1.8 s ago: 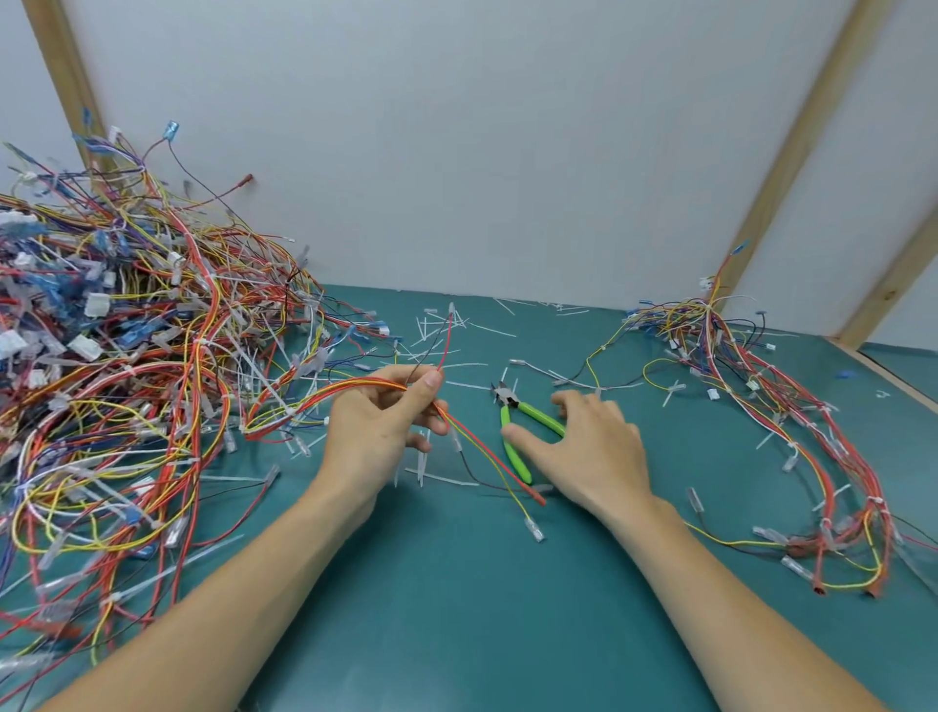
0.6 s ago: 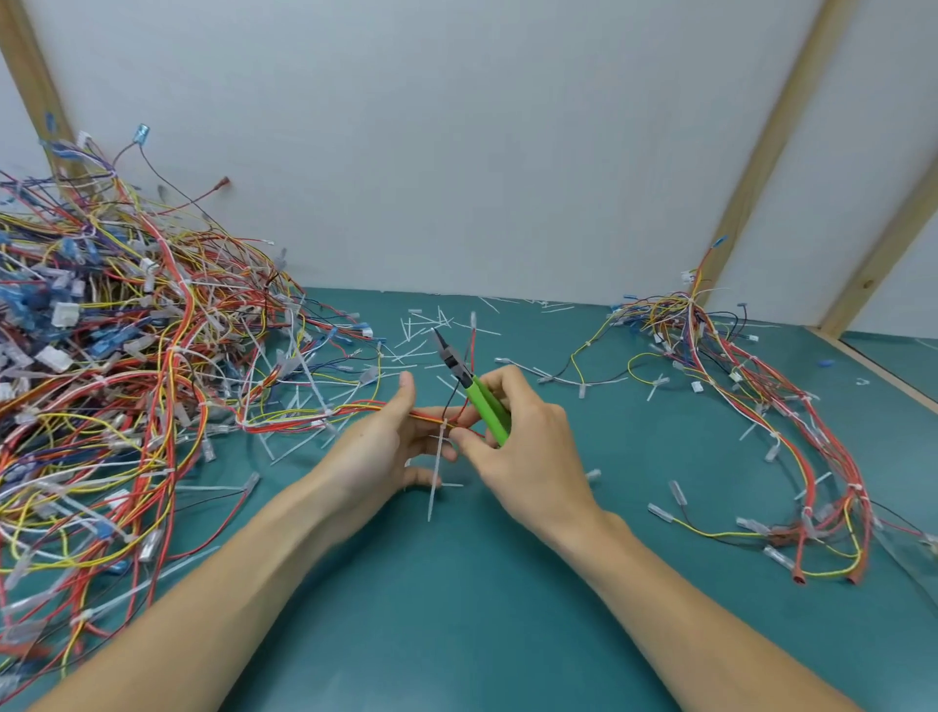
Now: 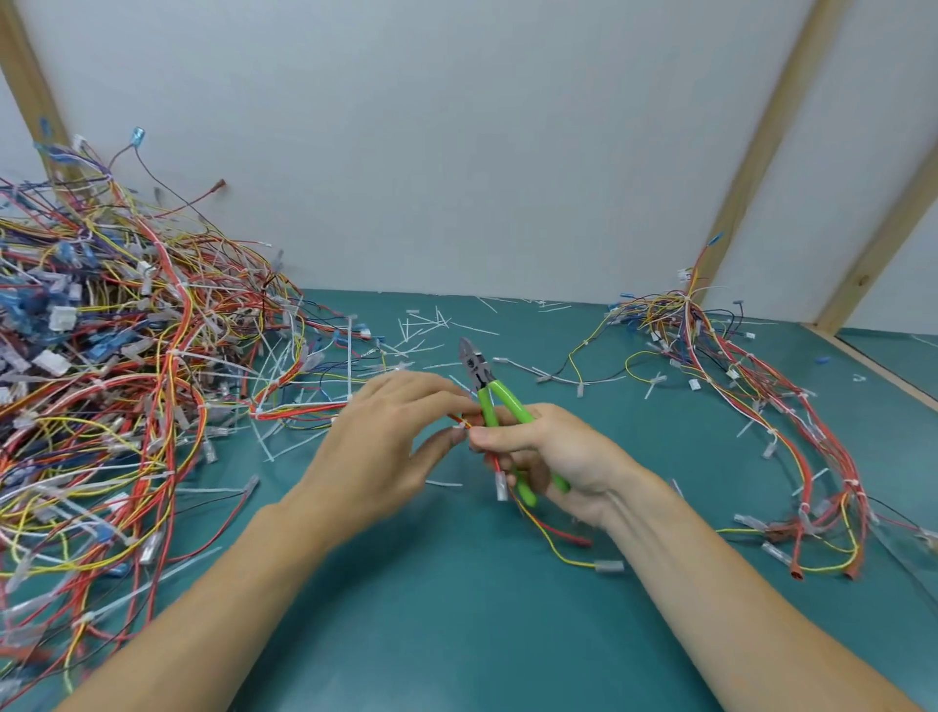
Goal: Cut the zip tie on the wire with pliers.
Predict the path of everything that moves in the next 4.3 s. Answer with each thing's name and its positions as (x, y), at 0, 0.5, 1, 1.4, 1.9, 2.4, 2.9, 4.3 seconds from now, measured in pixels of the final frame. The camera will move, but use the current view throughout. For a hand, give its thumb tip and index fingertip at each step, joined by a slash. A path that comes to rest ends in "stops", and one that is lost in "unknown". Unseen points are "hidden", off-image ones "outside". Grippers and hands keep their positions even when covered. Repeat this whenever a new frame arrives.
green-handled cutting pliers: (497, 404) (502, 391) (518, 407) (498, 429) (539, 389) (471, 413) (469, 420) (468, 420)
red and yellow zip-tied wire bundle: (346, 407) (346, 431) (367, 375) (367, 365) (337, 350) (320, 339) (312, 327) (323, 337)
left hand: (459, 429)/(476, 409) (465, 438)/(451, 472) (451, 388)/(437, 425) (457, 409)/(465, 416) (422, 388)/(423, 407) (412, 382)/(412, 391) (401, 370)/(402, 382) (413, 377)/(414, 392)
right hand: (458, 448)/(458, 438) (461, 439)/(477, 425) (466, 430)/(481, 416) (447, 443)/(459, 431) (540, 355)/(510, 384) (470, 412)/(462, 431) (478, 394)/(450, 438) (464, 412)/(466, 447)

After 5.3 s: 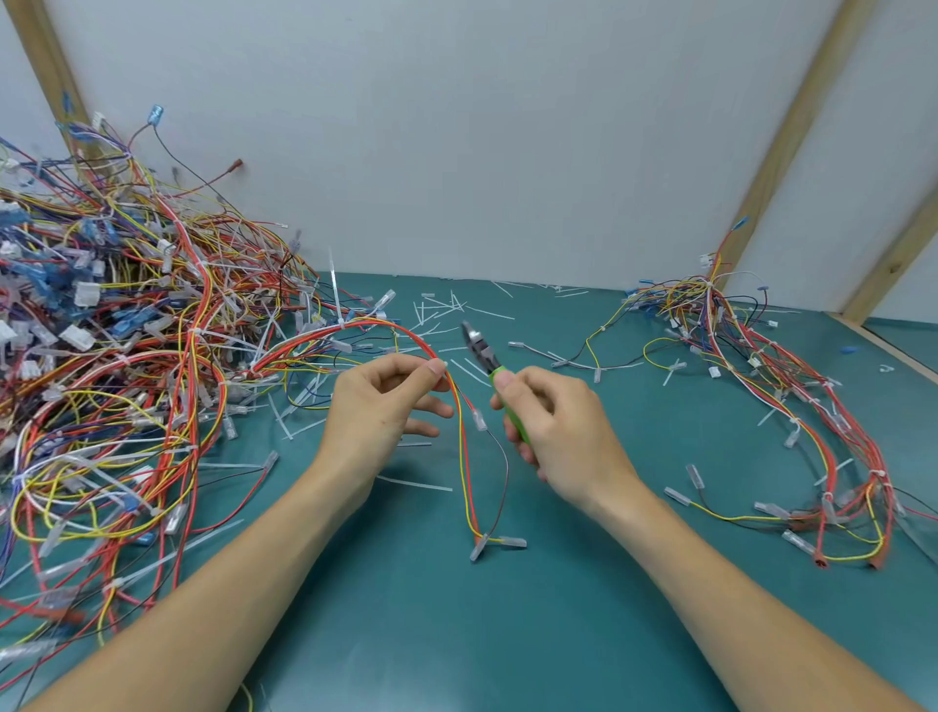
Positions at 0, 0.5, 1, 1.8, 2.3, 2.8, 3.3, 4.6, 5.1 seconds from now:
green-handled cutting pliers: (501, 385) (506, 378) (563, 361) (527, 359) (504, 403) (504, 409) (502, 416) (503, 408) (498, 403)
red and yellow zip-tied wire bundle: (346, 324) (362, 351) (426, 350) (446, 381) (440, 383) (434, 381) (439, 377) (446, 379) (450, 388)
left hand: (438, 362)/(442, 377) (462, 375)/(468, 389) (407, 348)/(419, 355) (449, 379)/(452, 392) (439, 373)/(442, 390) (425, 364)/(428, 382) (426, 362)/(432, 380) (448, 375)/(445, 391) (447, 382)/(442, 393)
right hand: (498, 372)/(499, 415) (480, 404)/(482, 409) (541, 390)/(544, 400) (520, 363)/(516, 385) (491, 393)/(494, 416) (501, 387)/(487, 422) (496, 396)/(483, 426) (491, 398)/(497, 427) (493, 393)/(485, 413)

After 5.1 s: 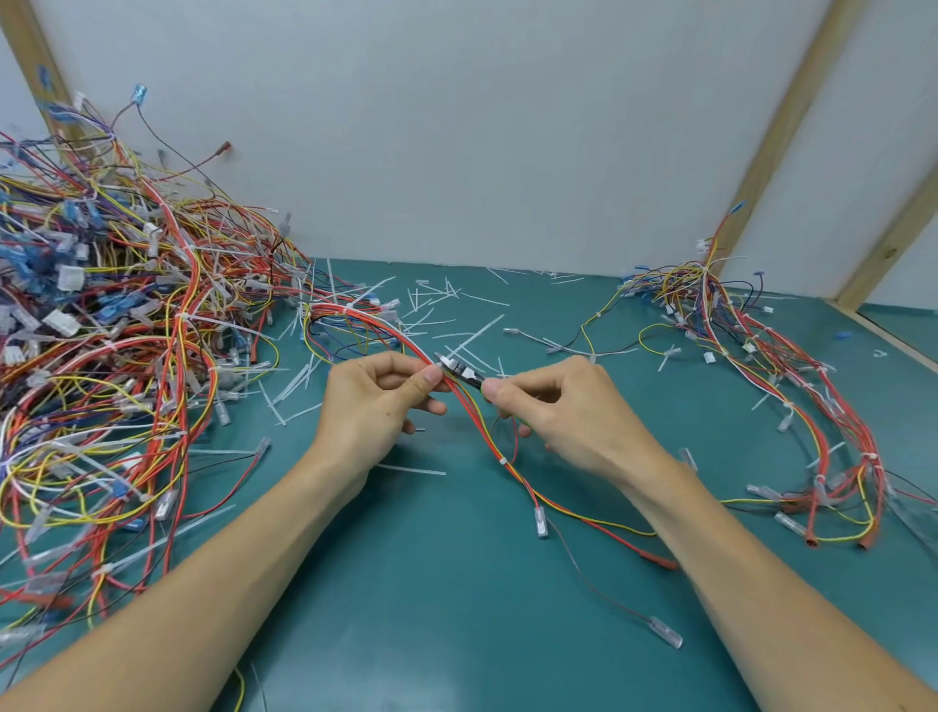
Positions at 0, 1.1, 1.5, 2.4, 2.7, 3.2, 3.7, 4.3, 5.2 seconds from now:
green-handled cutting pliers: (491, 388) (492, 389) (493, 389) (510, 356) (507, 357) (514, 362) (530, 354) (509, 358) (502, 404)
red and yellow zip-tied wire bundle: (443, 373) (445, 374) (446, 373) (447, 371) (452, 375) (463, 372) (473, 359) (473, 385) (463, 428)
left hand: (440, 367)/(435, 378) (440, 367)/(435, 379) (441, 367)/(436, 380) (439, 362)/(434, 376) (444, 363)/(438, 375) (432, 350)/(433, 363) (391, 325)/(395, 340) (458, 371)/(460, 384) (422, 348)/(425, 363)
right hand: (486, 377)/(478, 397) (478, 382)/(546, 419) (478, 383)/(552, 416) (510, 336)/(505, 394) (481, 353)/(488, 396) (490, 388)/(505, 387) (523, 369)/(533, 361) (485, 381)/(495, 387) (492, 372)/(473, 429)

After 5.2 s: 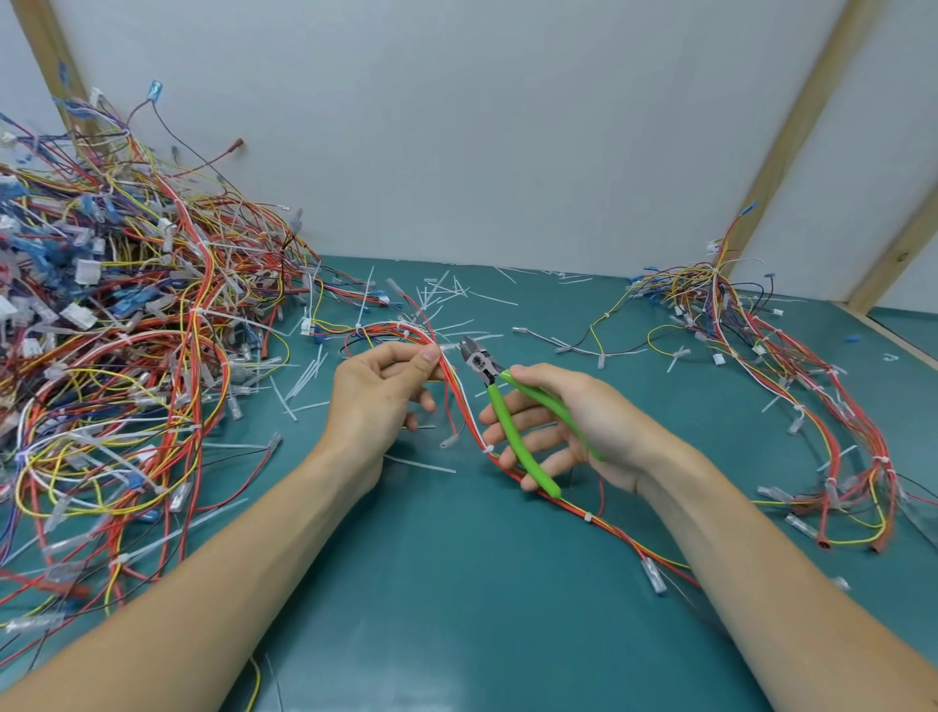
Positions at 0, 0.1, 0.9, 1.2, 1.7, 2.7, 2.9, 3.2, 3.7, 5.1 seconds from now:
green-handled cutting pliers: (513, 402) (513, 403) (503, 399) (503, 400) (502, 398) (503, 390) (499, 383) (500, 386) (498, 386) (513, 365)
red and yellow zip-tied wire bundle: (473, 426) (474, 427) (483, 431) (485, 431) (495, 427) (502, 423) (504, 422) (505, 423) (504, 425) (489, 397)
left hand: (434, 346)/(436, 361) (433, 346)/(436, 360) (446, 355)/(442, 366) (445, 355)/(441, 366) (443, 358)/(441, 368) (448, 358)/(448, 372) (449, 357)/(448, 372) (447, 360)/(447, 374) (448, 360)/(446, 373) (427, 338)/(440, 360)
right hand: (503, 371)/(484, 427) (503, 374)/(483, 430) (496, 372)/(482, 415) (493, 375)/(482, 415) (486, 381)/(484, 415) (496, 377)/(539, 427) (501, 365)/(553, 415) (497, 366)/(544, 429) (499, 360)/(545, 428) (492, 396)/(509, 380)

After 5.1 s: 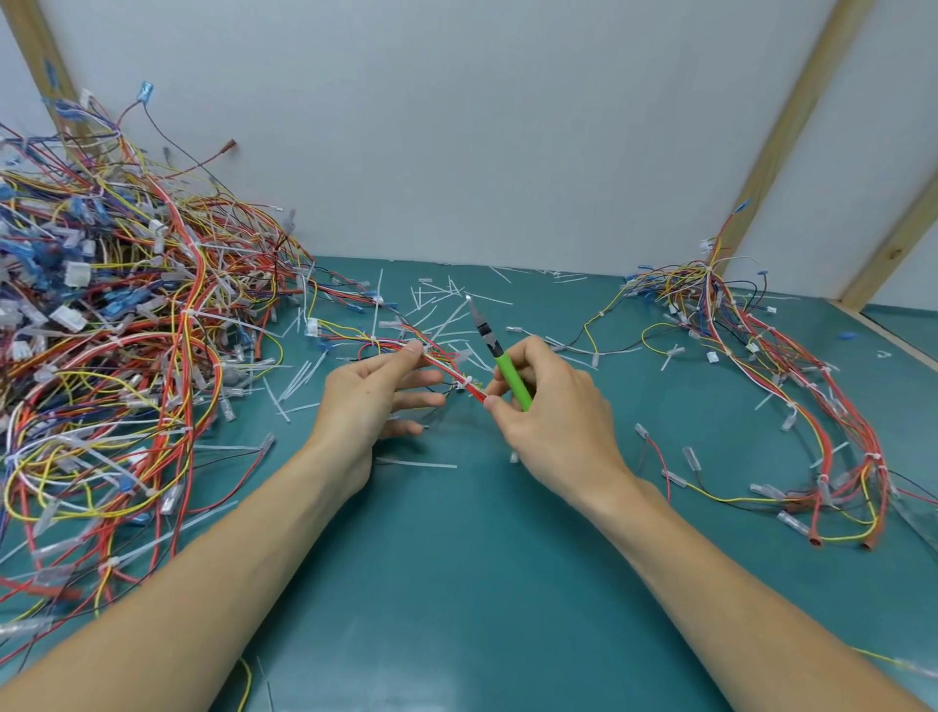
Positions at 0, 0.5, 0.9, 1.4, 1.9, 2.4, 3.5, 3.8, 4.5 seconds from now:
green-handled cutting pliers: (506, 364) (511, 338) (522, 355) (536, 345) (506, 365) (489, 374) (510, 392) (502, 390) (500, 392)
red and yellow zip-tied wire bundle: (482, 396) (479, 387) (488, 392) (496, 397) (478, 396) (478, 397) (501, 411) stops
left hand: (420, 338)/(433, 360) (439, 350)/(451, 362) (453, 355)/(465, 368) (454, 360)/(467, 373) (464, 365)/(477, 386) (465, 377)/(467, 388) (431, 351)/(423, 350) (434, 354)/(427, 352) (436, 356)/(429, 355)
right hand: (485, 396)/(502, 380) (487, 379)/(486, 365) (493, 391)/(492, 369) (499, 374)/(501, 358) (477, 394)/(487, 387) (460, 404)/(475, 393) (504, 368)/(489, 397) (489, 369)/(481, 396) (486, 374)/(482, 397)

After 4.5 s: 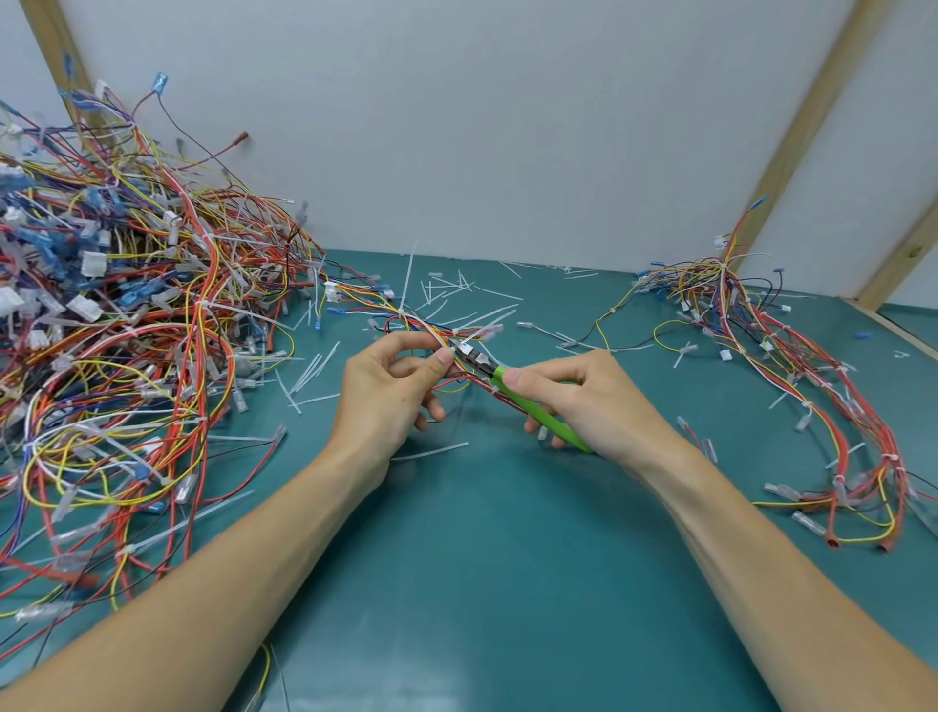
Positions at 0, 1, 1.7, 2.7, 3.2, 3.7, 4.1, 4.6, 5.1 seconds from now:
green-handled cutting pliers: (513, 388) (504, 384) (504, 384) (515, 358) (524, 356) (527, 363) (546, 318) (510, 380) (512, 377)
red and yellow zip-tied wire bundle: (513, 405) (518, 416) (519, 417) (491, 386) (500, 388) (510, 391) (529, 415) (503, 430) (512, 437)
left hand: (448, 350)/(441, 350) (447, 355)/(438, 353) (447, 356)/(437, 355) (476, 367)/(462, 376) (418, 340)/(439, 355) (436, 327)/(444, 340) (431, 326)/(435, 339) (446, 330)/(444, 343) (457, 338)/(452, 351)
right hand: (500, 369)/(495, 391) (504, 355)/(511, 405) (502, 355)/(512, 403) (490, 393)/(499, 374) (502, 399)/(508, 375) (513, 393)/(511, 371) (530, 322)/(551, 305) (505, 358)/(493, 382) (502, 346)/(499, 386)

